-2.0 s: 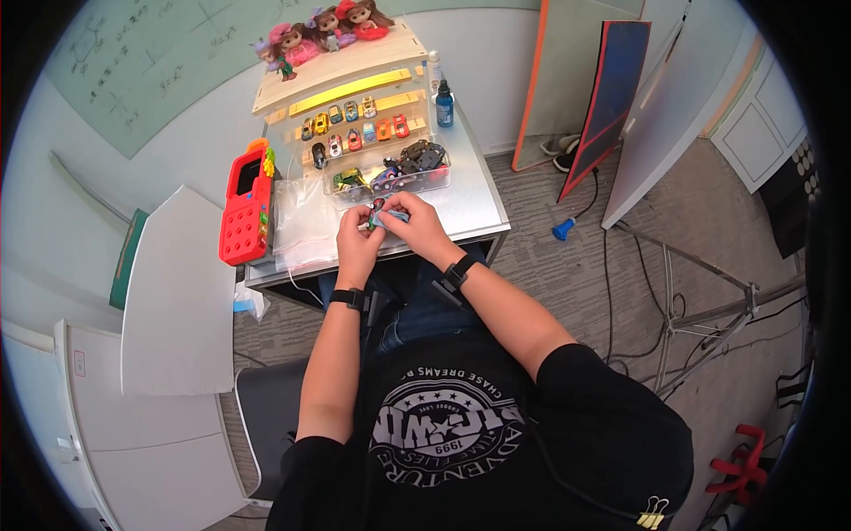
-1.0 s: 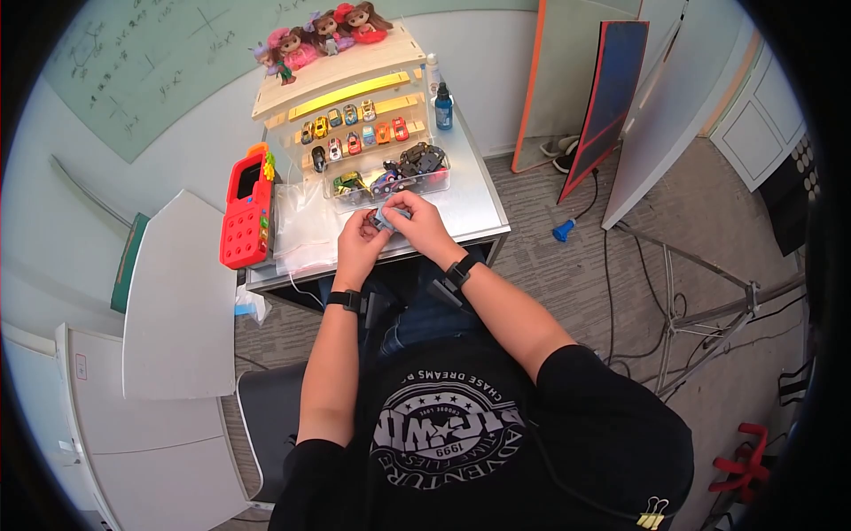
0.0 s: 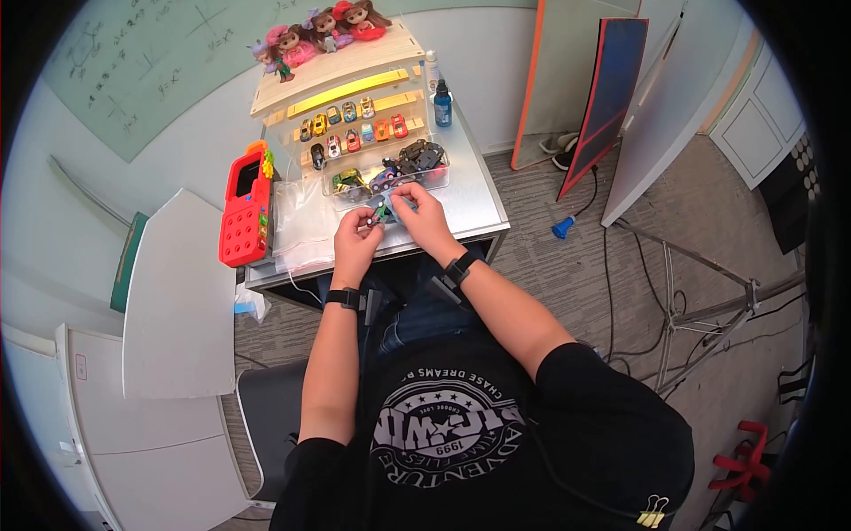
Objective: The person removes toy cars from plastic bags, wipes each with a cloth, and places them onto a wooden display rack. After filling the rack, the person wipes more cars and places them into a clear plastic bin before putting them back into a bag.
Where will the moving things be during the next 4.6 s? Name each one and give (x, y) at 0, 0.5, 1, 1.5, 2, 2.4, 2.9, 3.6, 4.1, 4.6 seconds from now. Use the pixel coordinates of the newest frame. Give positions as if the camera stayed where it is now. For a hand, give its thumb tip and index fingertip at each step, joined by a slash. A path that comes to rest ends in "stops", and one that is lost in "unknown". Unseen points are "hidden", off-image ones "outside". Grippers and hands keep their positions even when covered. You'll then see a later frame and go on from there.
dark green toy car: (379, 214) (372, 210) (384, 211) (373, 212) (365, 209) (381, 219) (369, 214) (387, 99) stops
left hand: (380, 225)/(374, 212) (381, 221)/(375, 210) (387, 225)/(382, 210) (380, 221)/(368, 204) (378, 222)/(372, 207) (392, 231)/(386, 216) (374, 223)/(372, 212) (390, 107)/(374, 113) (393, 98)/(371, 100) (399, 161)/(389, 158)

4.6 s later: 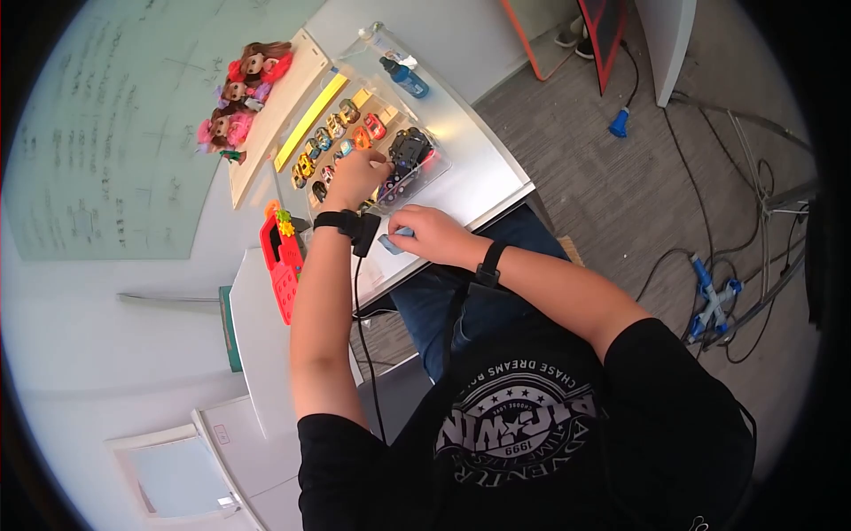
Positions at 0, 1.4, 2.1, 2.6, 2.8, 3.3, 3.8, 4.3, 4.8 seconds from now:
light blue cloth: (394, 240) (396, 224) (400, 229) (400, 228) (399, 219) (400, 229) (395, 235) (392, 238) (396, 228)
white and yellow toy car: hidden (390, 232) (394, 237) (404, 242) (396, 235) (384, 248) (378, 236) (382, 233) (387, 231)
left hand: (389, 165)/(380, 164) (408, 240)/(396, 248) (417, 246)/(401, 250) (417, 249)/(398, 249) (409, 250)/(398, 244) (392, 246)/(387, 239) (377, 241)/(380, 233) (382, 243)/(389, 245) (394, 242)/(385, 232)
right hand: (394, 241)/(396, 233) (393, 229)/(390, 218) (398, 230)/(400, 227) (394, 227)/(396, 223) (393, 217)/(394, 213) (392, 231)/(395, 222) (394, 234)/(389, 223) (391, 238)/(379, 224) (395, 228)/(385, 217)

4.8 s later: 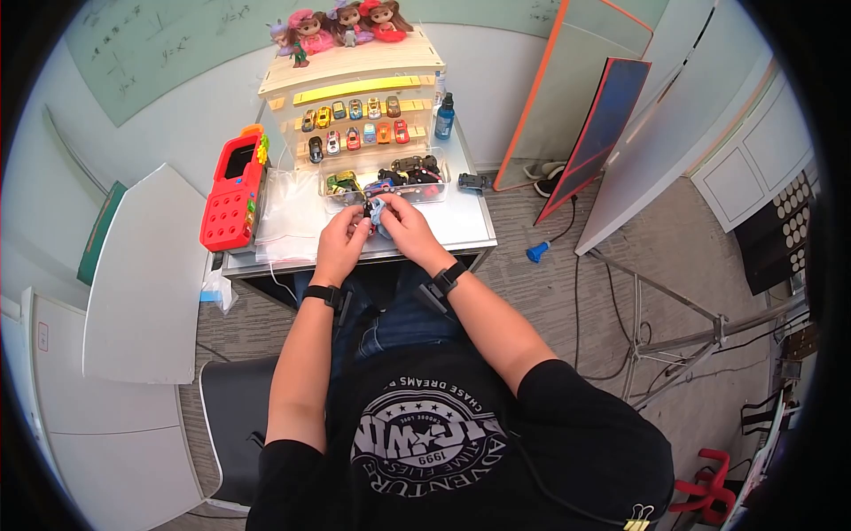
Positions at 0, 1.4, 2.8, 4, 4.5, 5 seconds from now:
left hand: (370, 224)/(364, 213) (365, 231)/(365, 206) (350, 220)/(352, 205) (345, 215)/(352, 203) (362, 227)/(361, 207) (364, 230)/(360, 216)

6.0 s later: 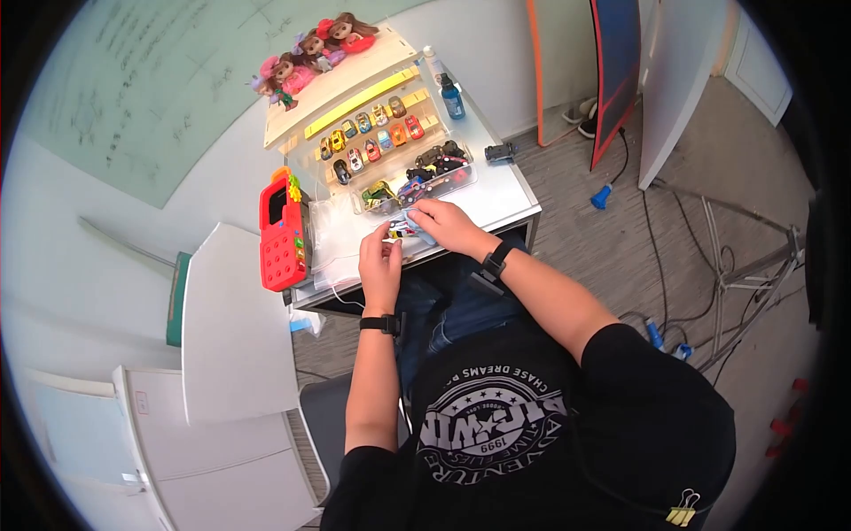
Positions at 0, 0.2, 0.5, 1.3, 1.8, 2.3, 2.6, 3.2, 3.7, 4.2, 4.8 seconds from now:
light blue cloth: (419, 227) (420, 229) (412, 221) (409, 218) (410, 217) (418, 211) (423, 207) (418, 213) (423, 209) (415, 216) (417, 216)
white and yellow toy car: (400, 231) (405, 232) (360, 200) (304, 127) stops
blue toy car: (499, 153) (499, 153) (499, 153) (499, 153) (499, 153) (502, 145) (409, 177) (409, 224) (414, 224) stops
left hand: (399, 242)/(387, 221) (396, 244)/(390, 225) (357, 212)/(345, 199) (313, 117)/(296, 126) (397, 142)/(380, 145) (491, 148)/(490, 143) (414, 194)/(417, 186) (409, 233)/(408, 225) stops

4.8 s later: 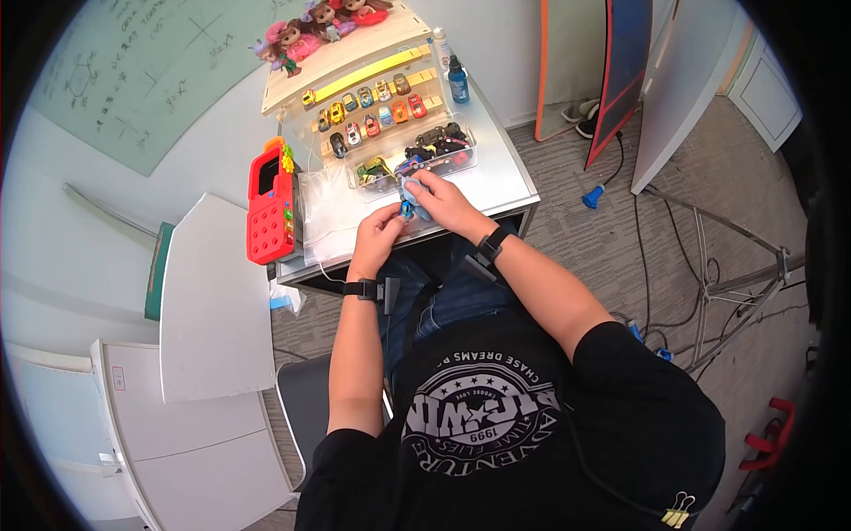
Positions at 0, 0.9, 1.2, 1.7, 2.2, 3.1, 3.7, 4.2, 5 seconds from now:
blue toy car: (407, 210) (406, 207) (406, 207) (410, 213) (392, 199) (387, 198) (389, 208) (399, 208) (400, 210)
left hand: (402, 217)/(405, 206) (406, 214)/(403, 206) (405, 212)/(402, 206) (408, 215)/(402, 205) (398, 212)/(391, 197) (386, 206)/(385, 195) (389, 215)/(385, 203) (403, 215)/(395, 207) (406, 215)/(396, 209)
right hand: (406, 189)/(406, 187) (408, 191)/(416, 198) (406, 191)/(411, 196) (407, 193)/(414, 199) (404, 201)/(405, 192) (403, 206)/(404, 194) (402, 201)/(404, 185) (411, 191)/(409, 182) (407, 193)/(411, 183)

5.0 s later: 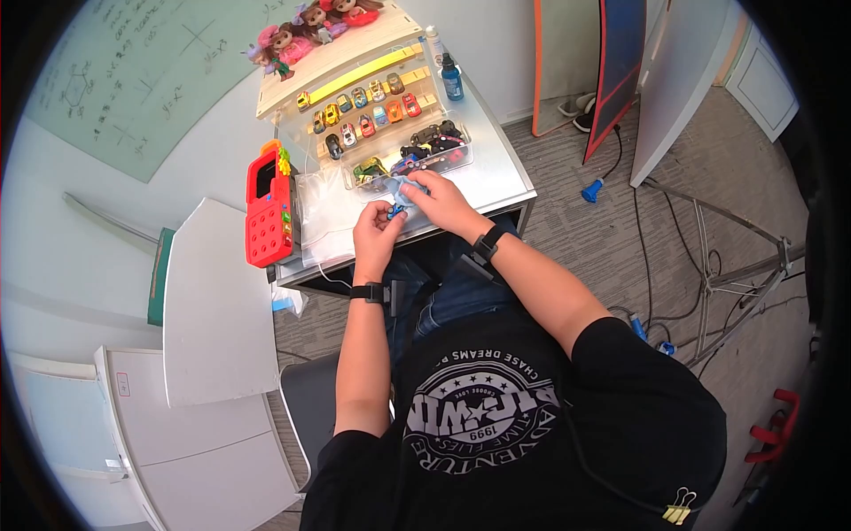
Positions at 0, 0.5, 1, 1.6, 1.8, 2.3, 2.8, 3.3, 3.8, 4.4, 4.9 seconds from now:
blue toy car: (396, 210) (401, 205) (391, 197) (397, 209) (398, 208) (401, 205) (395, 203) (390, 202) hidden hidden (359, 162)
left hand: (403, 214)/(393, 208) (405, 214)/(399, 210) (388, 205)/(392, 204) (401, 213)/(401, 212) (400, 213)/(400, 212) (403, 216)/(401, 206) (394, 211)/(394, 201) (385, 212)/(391, 201) (400, 218)/(403, 210) (398, 214)/(394, 203) (355, 177)/(350, 170)
right hand: (403, 192)/(406, 183) (407, 184)/(407, 183) (405, 192)/(400, 181) (403, 193)/(407, 187) (398, 199)/(406, 182) (407, 183)/(406, 183) (407, 186)/(404, 177) (398, 209)/(400, 174) (397, 198)/(406, 176) (402, 196)/(401, 180) (407, 188)/(405, 186)

